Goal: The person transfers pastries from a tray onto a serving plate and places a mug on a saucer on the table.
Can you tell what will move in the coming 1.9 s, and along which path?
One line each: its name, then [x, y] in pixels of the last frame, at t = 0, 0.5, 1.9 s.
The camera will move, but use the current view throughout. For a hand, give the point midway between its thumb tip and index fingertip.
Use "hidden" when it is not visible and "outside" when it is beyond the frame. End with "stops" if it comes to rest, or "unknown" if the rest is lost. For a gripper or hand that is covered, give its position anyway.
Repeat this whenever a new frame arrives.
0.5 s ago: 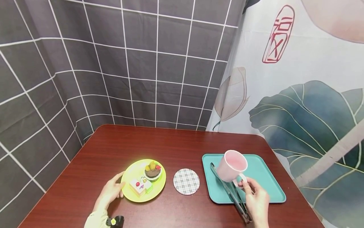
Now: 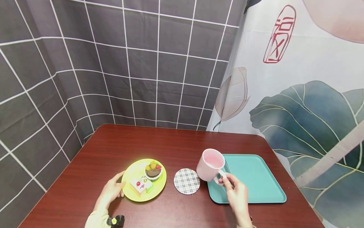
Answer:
pink mug: [210, 165] [192, 168] hidden
right hand: [224, 178] [207, 177] unknown

